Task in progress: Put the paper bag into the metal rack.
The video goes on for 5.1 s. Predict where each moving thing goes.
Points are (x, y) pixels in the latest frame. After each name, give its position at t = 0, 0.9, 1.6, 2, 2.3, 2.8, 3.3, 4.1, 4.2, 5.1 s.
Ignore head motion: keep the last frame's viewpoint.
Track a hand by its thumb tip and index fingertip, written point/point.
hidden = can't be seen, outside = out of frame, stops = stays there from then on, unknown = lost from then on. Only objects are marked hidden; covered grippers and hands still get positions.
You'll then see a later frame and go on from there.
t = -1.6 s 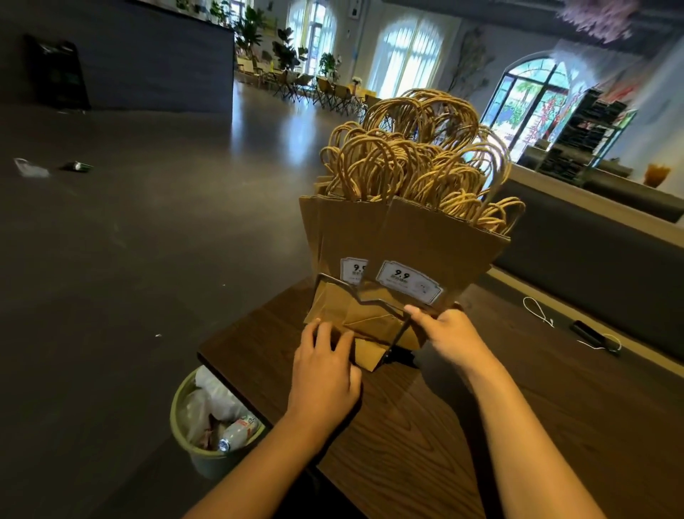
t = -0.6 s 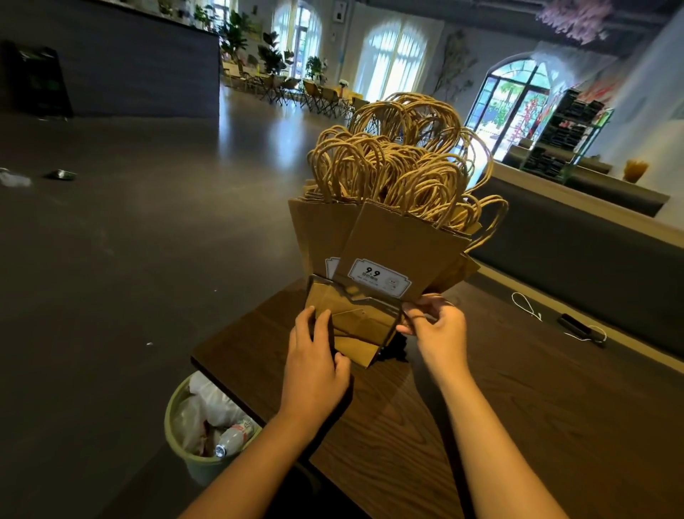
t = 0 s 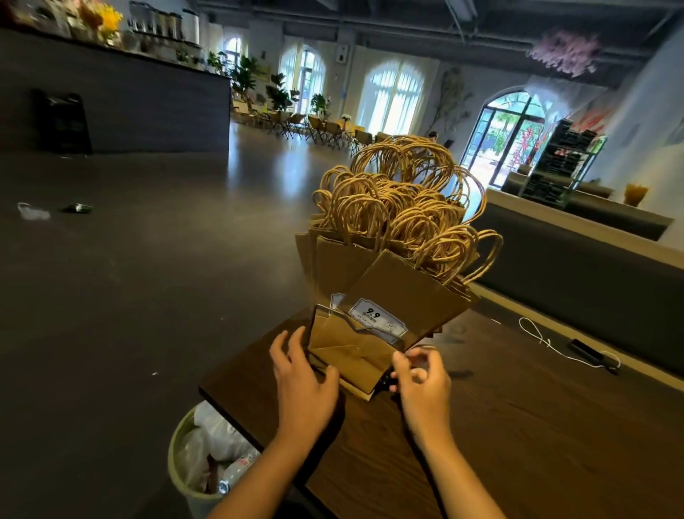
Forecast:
stack of brown paper bags: (381, 281) (429, 290) (559, 331) (581, 338) (594, 344) (595, 350) (592, 348) (595, 354) (596, 355) (600, 357)
black metal wire rack: (353, 339) (404, 341) (531, 387) (554, 395) (564, 397) stops
left hand: (332, 365)/(306, 328) (383, 330)/(374, 316) (514, 378)/(491, 364) (536, 392)/(522, 376) (527, 396)/(501, 339) (539, 407)/(527, 347) (539, 400)/(536, 344) (547, 403)/(537, 344) (543, 402)/(538, 346) (550, 405)/(542, 341)
right hand: (395, 354)/(403, 356) (431, 380)/(436, 383) (556, 433)/(568, 443) (580, 445)/(595, 456) (604, 435)/(615, 434) (584, 420)/(651, 402) (580, 411)/(626, 391) (583, 408)/(623, 401) (582, 410)/(629, 397) (599, 406)/(627, 392)

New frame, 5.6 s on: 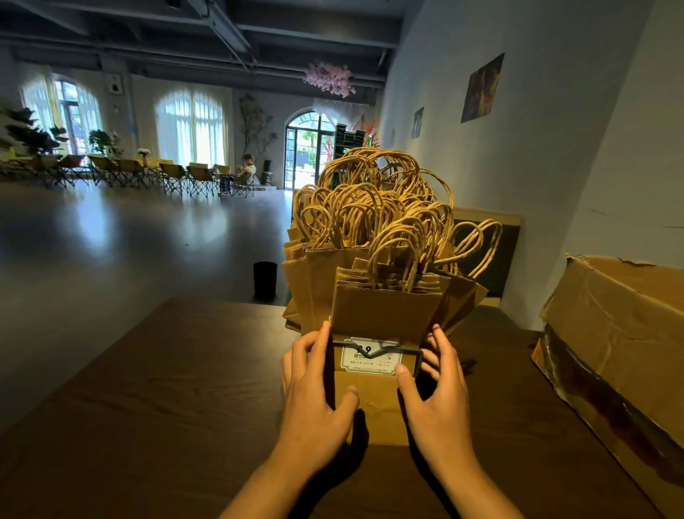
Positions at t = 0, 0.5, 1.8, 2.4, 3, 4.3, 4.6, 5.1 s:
left hand: (354, 384)/(326, 316) (352, 382)/(329, 319) (351, 377)/(318, 313) (349, 379)/(325, 317) (341, 379)/(328, 321) (346, 378)/(328, 323) (350, 382)/(321, 316) (354, 380)/(324, 313)
right hand: (395, 366)/(432, 324) (395, 358)/(423, 317) (412, 356)/(443, 313) (401, 360)/(421, 323) (386, 367)/(418, 328) (387, 369)/(418, 325) (388, 366)/(424, 322) (392, 365)/(419, 322)

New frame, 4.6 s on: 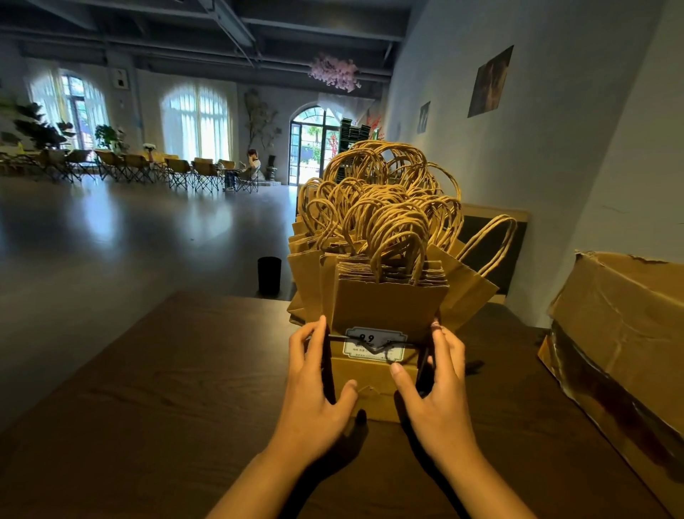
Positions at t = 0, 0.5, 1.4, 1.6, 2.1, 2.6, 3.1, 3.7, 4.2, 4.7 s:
left hand: (355, 379)/(326, 312) (359, 376)/(329, 309) (351, 370)/(323, 311) (360, 377)/(328, 310) (352, 366)/(326, 301) (340, 354)/(337, 303) (357, 266)/(361, 253) (307, 258)/(310, 265) (321, 262)/(307, 251) (324, 251)/(343, 242)
right hand: (393, 363)/(430, 319) (398, 362)/(425, 319) (414, 342)/(419, 316) (399, 345)/(407, 320) (405, 346)/(441, 299) (408, 339)/(425, 303) (423, 270)/(421, 262) (455, 270)/(463, 261) (440, 275)/(451, 250) (446, 269)/(430, 251)

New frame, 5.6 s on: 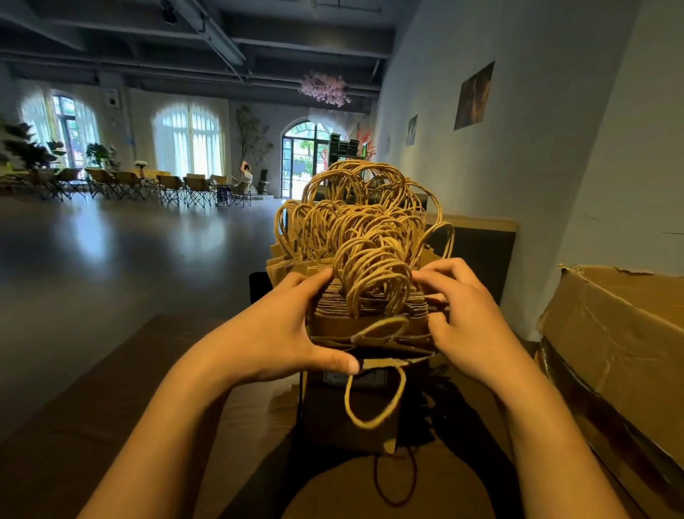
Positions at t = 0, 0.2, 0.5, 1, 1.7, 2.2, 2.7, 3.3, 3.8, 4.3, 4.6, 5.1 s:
left hand: (358, 365)/(335, 259) (341, 380)/(333, 257) (348, 345)/(346, 302) (348, 345)/(325, 251) (352, 340)/(343, 284) (345, 341)/(334, 272) (359, 347)/(336, 287) (352, 337)/(325, 248) (372, 338)/(338, 255) (367, 327)/(340, 261) (360, 327)/(340, 290) (352, 336)/(321, 261)
right hand: (430, 309)/(404, 266) (435, 317)/(405, 268) (381, 363)/(409, 262) (363, 348)/(389, 270) (360, 337)/(397, 252) (410, 305)/(432, 259) (405, 294)/(399, 263) (390, 290)/(369, 267) (355, 352)/(385, 258) (359, 333)/(394, 250) (352, 336)/(399, 257) (363, 334)/(392, 252)

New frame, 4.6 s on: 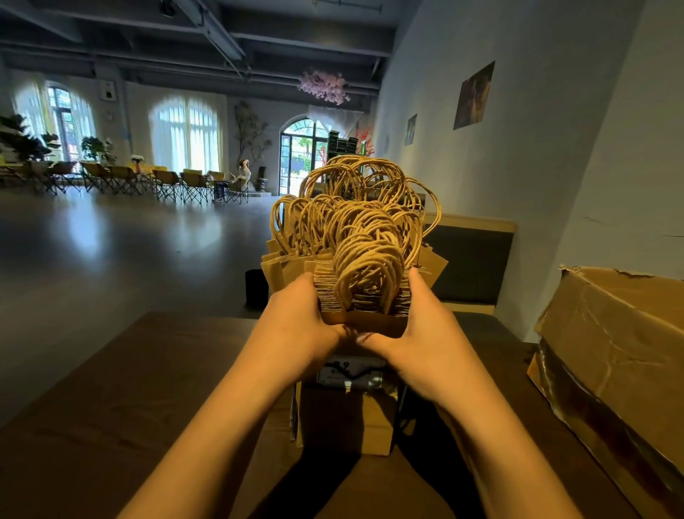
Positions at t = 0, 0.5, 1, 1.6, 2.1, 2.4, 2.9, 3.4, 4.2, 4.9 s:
left hand: (357, 328)/(336, 289) (348, 337)/(317, 258) (350, 336)/(322, 263) (345, 353)/(322, 278) (341, 346)/(345, 313) (342, 348)/(340, 298) (349, 340)/(318, 250) (353, 341)/(321, 253) (352, 343)/(314, 263) (357, 339)/(336, 267)
right hand: (349, 337)/(399, 256) (361, 335)/(391, 250) (356, 337)/(416, 245) (371, 348)/(405, 261) (360, 341)/(373, 288) (358, 350)/(396, 259) (358, 337)/(395, 251) (360, 347)/(400, 257) (377, 351)/(419, 250) (373, 347)/(403, 258)

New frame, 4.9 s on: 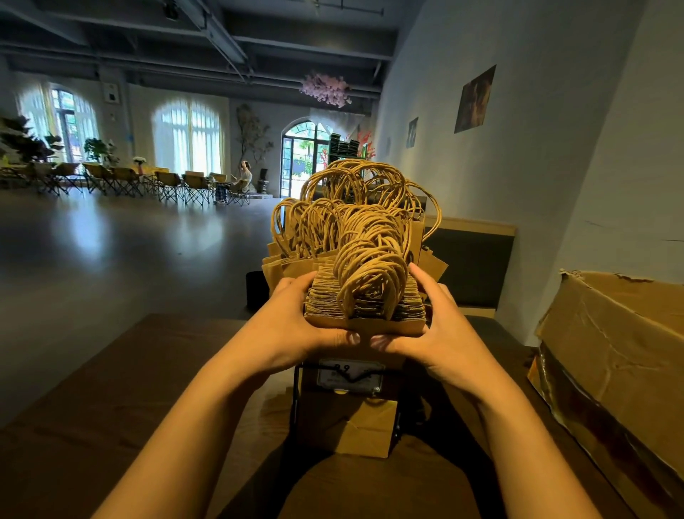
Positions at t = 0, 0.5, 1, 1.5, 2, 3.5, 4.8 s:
left hand: (357, 342)/(336, 269) (341, 360)/(335, 317) (336, 359)/(333, 337) (337, 357)/(336, 337) (346, 360)/(348, 320) (302, 258)/(305, 270) (321, 261)/(351, 268)
right hand: (373, 349)/(403, 261) (366, 374)/(381, 315) (367, 359)/(374, 336) (379, 348)/(386, 351) (356, 354)/(367, 316) (418, 275)/(412, 278) (438, 273)/(412, 258)

